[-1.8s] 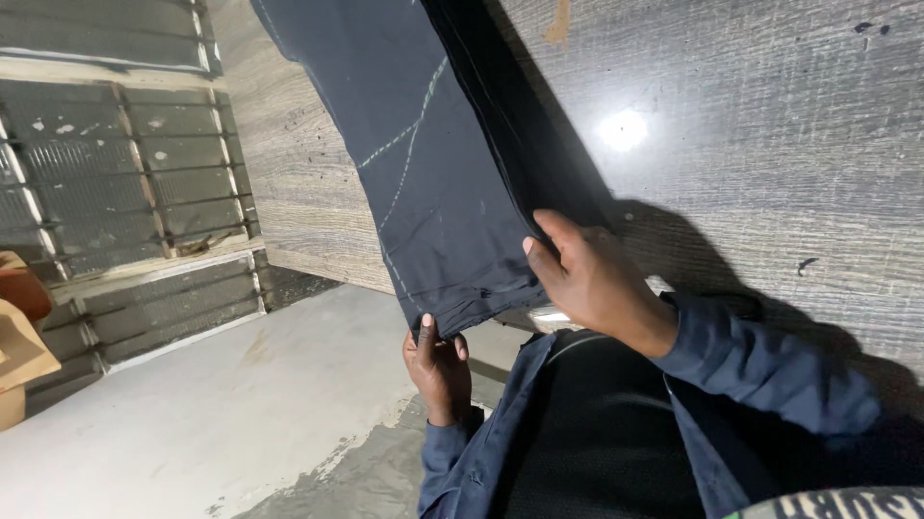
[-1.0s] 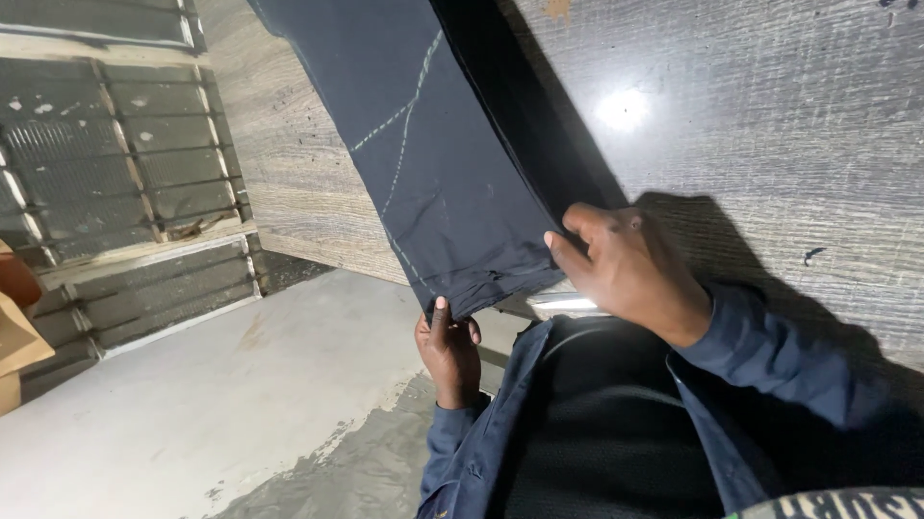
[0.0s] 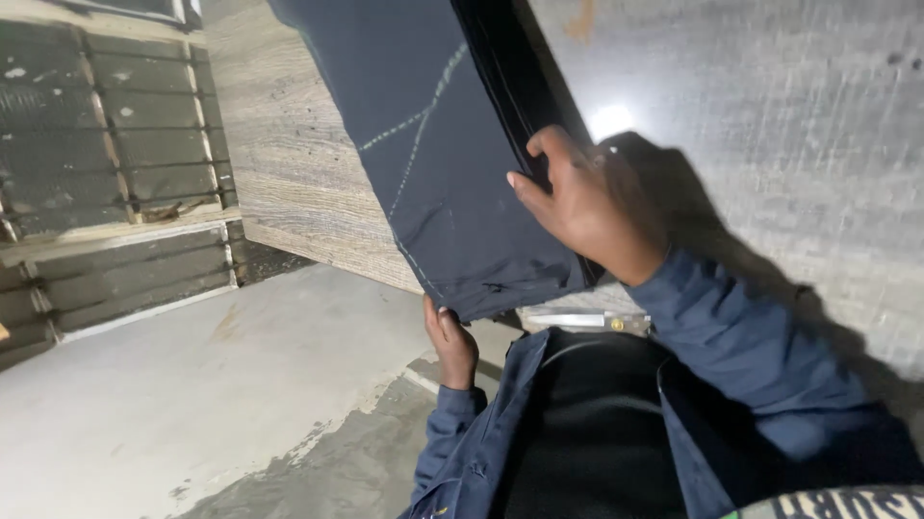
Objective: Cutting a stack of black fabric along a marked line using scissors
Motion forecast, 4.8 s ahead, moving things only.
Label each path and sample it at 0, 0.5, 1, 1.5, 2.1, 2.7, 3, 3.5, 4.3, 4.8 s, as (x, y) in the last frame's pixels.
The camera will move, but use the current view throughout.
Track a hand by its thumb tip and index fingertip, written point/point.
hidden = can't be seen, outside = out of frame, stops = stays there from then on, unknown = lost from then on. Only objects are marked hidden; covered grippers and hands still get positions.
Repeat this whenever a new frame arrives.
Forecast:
stack of black fabric with chalk lines: (448, 141) (430, 133) (437, 136) (439, 153) (421, 159) (414, 155) (409, 163) (417, 153) (460, 250) (464, 227)
left hand: (441, 301)/(442, 276) (445, 311)/(437, 272) (445, 315)/(442, 284) (444, 320)/(458, 291) (443, 320)/(449, 301) (447, 323)/(455, 317) (464, 343)/(487, 375) (406, 340)/(448, 323) (434, 276)/(433, 260) (438, 232)/(442, 235)
right hand: (518, 188)/(539, 158) (511, 196)/(558, 205) (524, 196)/(561, 170) (533, 212)/(540, 182) (504, 264)/(512, 228) (515, 271)/(503, 227) (466, 285)/(473, 221) (442, 286)/(446, 220) (514, 323)/(497, 294) (514, 361)/(527, 352)

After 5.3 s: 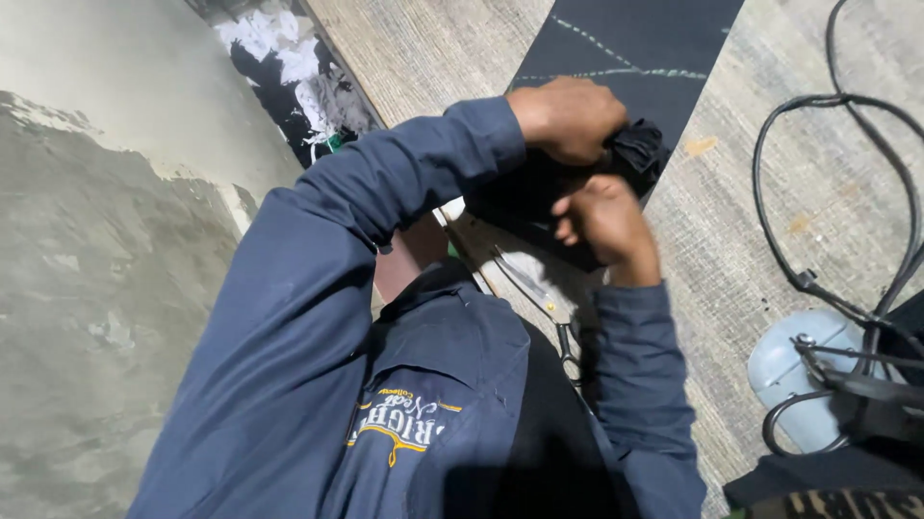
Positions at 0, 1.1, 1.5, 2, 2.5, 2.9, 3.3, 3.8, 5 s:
stack of black fabric with chalk lines: (614, 94) (602, 90) (589, 114) (601, 110) (587, 98) (590, 88) stops
black-handled tailor's scissors: (552, 307) (552, 307) (557, 311) (576, 341) (635, 291) (638, 274) (651, 257) (611, 247) (554, 242)
left hand: (602, 150)/(601, 136) (586, 164)/(591, 154) (581, 217)/(574, 201) (582, 192)/(576, 170) (582, 193)/(580, 185) (587, 190)/(586, 180) (579, 186)/(578, 169) (580, 193)/(579, 180) (578, 111)/(569, 111)
right hand: (571, 203)/(558, 209) (564, 247)/(551, 230) (579, 383)/(588, 348) (582, 379)/(591, 374) (619, 342)/(653, 309) (626, 321)/(660, 278) (641, 308)/(675, 266) (642, 282)/(634, 271) (577, 268)/(562, 258)

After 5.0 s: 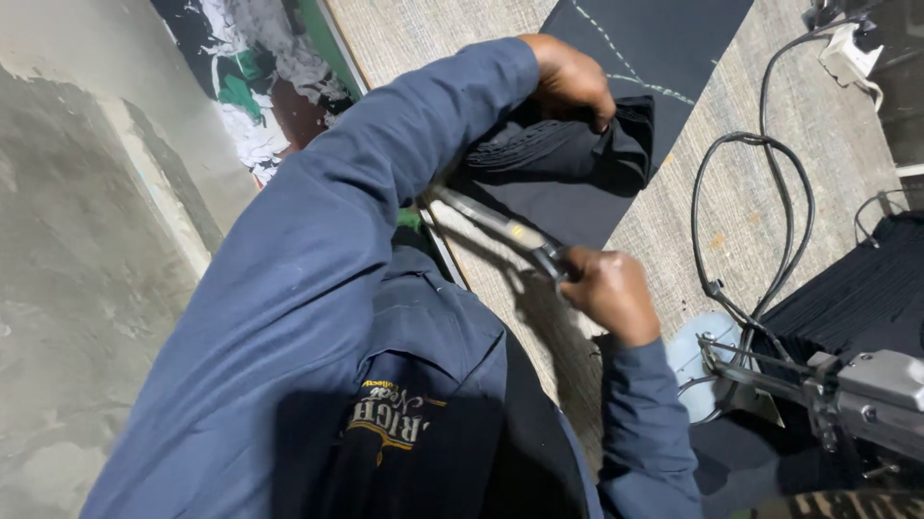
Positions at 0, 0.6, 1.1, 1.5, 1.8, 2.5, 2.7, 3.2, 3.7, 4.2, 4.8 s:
stack of black fabric with chalk lines: (614, 101) (601, 129) (656, 105) (715, 128) (724, 121) (724, 125) (717, 123) (693, 135) (678, 132) (686, 137) (681, 139)
black-handled tailor's scissors: (518, 232) (524, 297) (517, 313) stops
left hand: (608, 127)/(588, 119) (606, 120)/(581, 117) (610, 219)/(640, 202) (560, 211)/(574, 246) (552, 147)/(567, 164) (537, 186)/(539, 193) (538, 178)/(539, 187) (543, 179)/(543, 191) (543, 177)/(546, 185) (567, 169)/(569, 178) (585, 165)/(585, 168)
right hand: (571, 276)/(558, 265) (557, 338)/(564, 318) (672, 213)/(643, 179) (635, 204)/(694, 165) (674, 196)/(728, 155) (670, 218)/(713, 180) (664, 222)/(706, 183) (657, 225)/(712, 179) (630, 224)/(684, 184) (633, 232)/(682, 190) (632, 228)/(667, 193)

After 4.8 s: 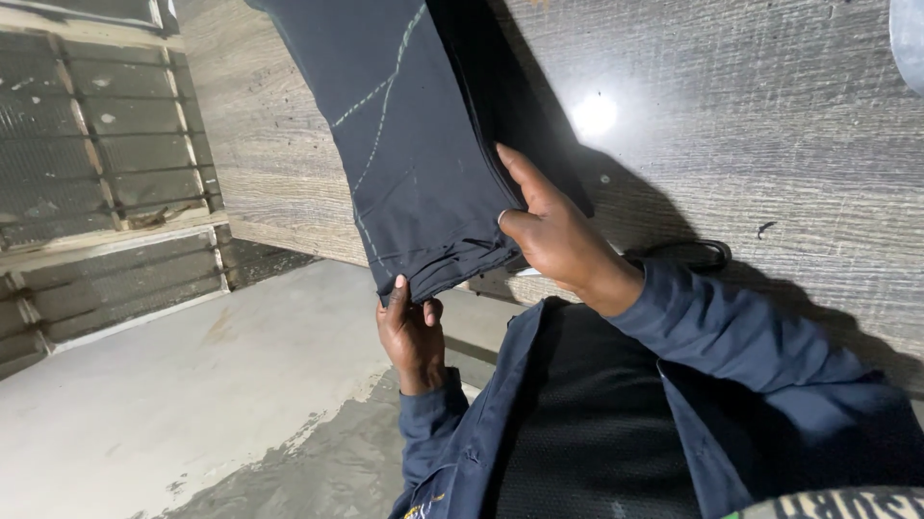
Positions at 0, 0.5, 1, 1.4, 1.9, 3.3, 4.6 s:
left hand: (400, 270)/(404, 269) (407, 274)/(413, 274) (416, 268)/(420, 273) (420, 266)/(422, 273) (421, 274)/(430, 286) (418, 281)/(435, 299) (417, 273)/(436, 293)
right hand: (500, 221)/(491, 137) (514, 213)/(510, 150) (528, 208)/(519, 180) (529, 210)/(550, 248) (553, 213)/(606, 241) (489, 180)/(518, 186) (552, 203)/(594, 234)

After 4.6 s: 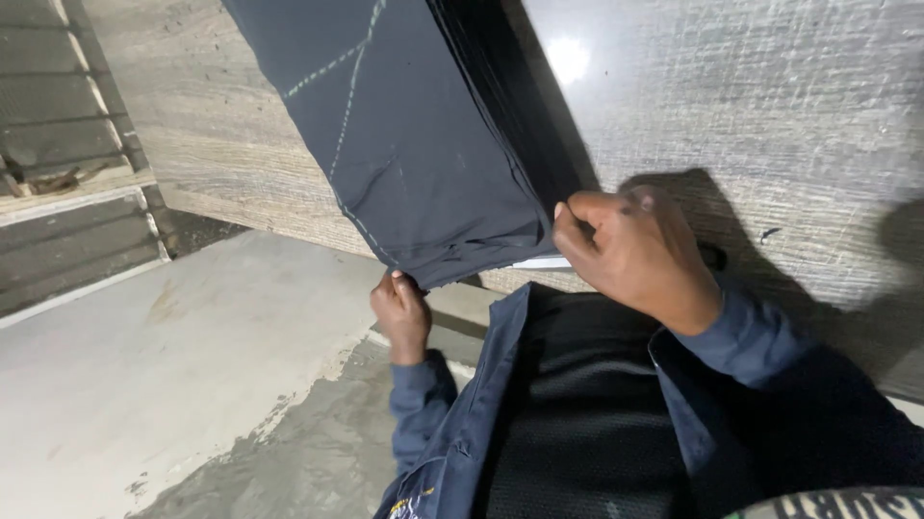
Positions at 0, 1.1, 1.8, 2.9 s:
stack of black fabric with chalk lines: (404, 108) (383, 81) (391, 79) (361, 163)
left hand: (393, 273)/(414, 292) (506, 304)/(519, 263) (445, 387)/(501, 343) (514, 254)/(505, 234)
right hand: (555, 215)/(603, 253) (464, 186)/(471, 147) (459, 202)/(475, 180) (513, 242)/(505, 251)

